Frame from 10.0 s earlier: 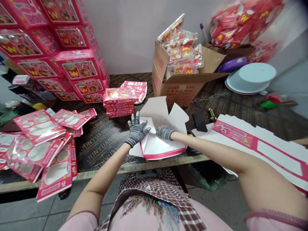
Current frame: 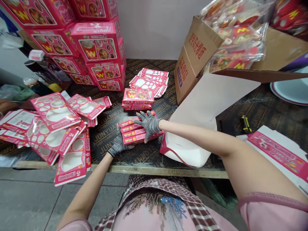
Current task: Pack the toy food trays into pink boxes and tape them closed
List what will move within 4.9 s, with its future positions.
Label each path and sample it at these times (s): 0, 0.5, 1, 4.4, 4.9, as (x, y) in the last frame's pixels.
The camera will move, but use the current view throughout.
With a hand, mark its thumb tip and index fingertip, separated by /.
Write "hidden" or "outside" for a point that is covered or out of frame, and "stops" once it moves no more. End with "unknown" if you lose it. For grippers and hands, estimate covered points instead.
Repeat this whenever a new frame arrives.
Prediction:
large pink display box with lid: (190, 135) (190, 135) (193, 141) hidden (186, 146)
stack of small pink boxes: (138, 129) (132, 115) (196, 118) hidden (187, 158)
stack of small pink boxes: (138, 99) (138, 99) (138, 99) outside (210, 128)
right hand: (146, 141)/(130, 119) (141, 128)/(136, 104) (205, 144)/(206, 115) outside/(298, 159) (201, 145)/(213, 108)

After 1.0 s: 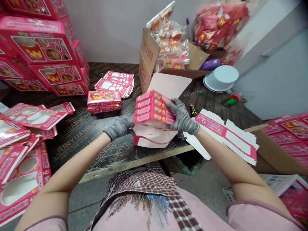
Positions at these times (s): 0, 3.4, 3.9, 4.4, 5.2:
large pink display box with lid: (155, 128) hidden (153, 135) (155, 130) (155, 130)
stack of small pink boxes: (153, 109) hidden (155, 145) stops
stack of small pink boxes: (104, 101) (220, 112) (154, 111) (159, 122) (151, 124)
right hand: (160, 127)/(159, 105) (217, 125)/(206, 122) (156, 127)/(158, 98) (151, 132)/(145, 111) (152, 126)/(149, 117)

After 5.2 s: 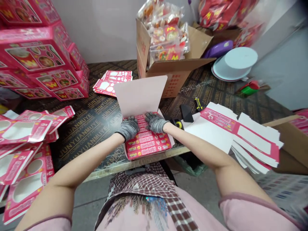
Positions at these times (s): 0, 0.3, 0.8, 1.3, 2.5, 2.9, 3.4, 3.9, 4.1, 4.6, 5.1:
large pink display box with lid: (146, 132) (146, 132) (145, 134) (144, 135) (144, 134) (144, 133) (144, 127) (142, 126) (143, 127) (146, 127) (145, 127)
left hand: (138, 128)/(138, 122) (119, 129)/(122, 124) (126, 127)/(125, 116) (136, 156)/(139, 144) (143, 158)/(146, 154) (160, 153)/(162, 147) (163, 140)/(164, 138) (162, 141)/(164, 138) (162, 141)/(164, 138) (154, 143)/(158, 140) (159, 144)/(158, 141)
right hand: (147, 126)/(144, 116) (167, 118)/(163, 107) (157, 118)/(155, 114) (161, 153)/(158, 140) (165, 153)/(160, 149) (171, 147)/(167, 141) (183, 134)/(184, 134) (187, 145)/(186, 146) (187, 146)/(187, 148) (172, 145)/(165, 145) (165, 142)/(163, 150)

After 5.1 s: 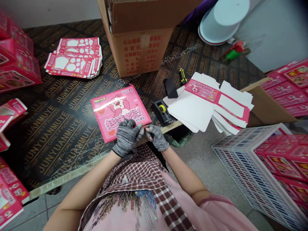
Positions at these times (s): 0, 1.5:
right hand: (146, 127)/(145, 134) (175, 127)/(173, 128)

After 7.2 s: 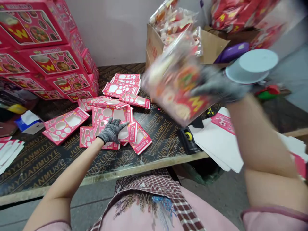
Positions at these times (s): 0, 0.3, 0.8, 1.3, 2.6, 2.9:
small pink window box: (120, 132) (125, 133) (139, 143) (144, 154) (160, 148) (160, 148)
clear toy food tray: hidden (162, 128) (167, 132) (181, 172) (160, 141) hidden
clear toy food tray: hidden (163, 134) (169, 138) stops
left hand: (118, 142)/(126, 122) (128, 148)/(125, 120) (143, 154)/(136, 132) (149, 168)/(153, 150) (150, 137)/(150, 136) (150, 139)/(147, 133)

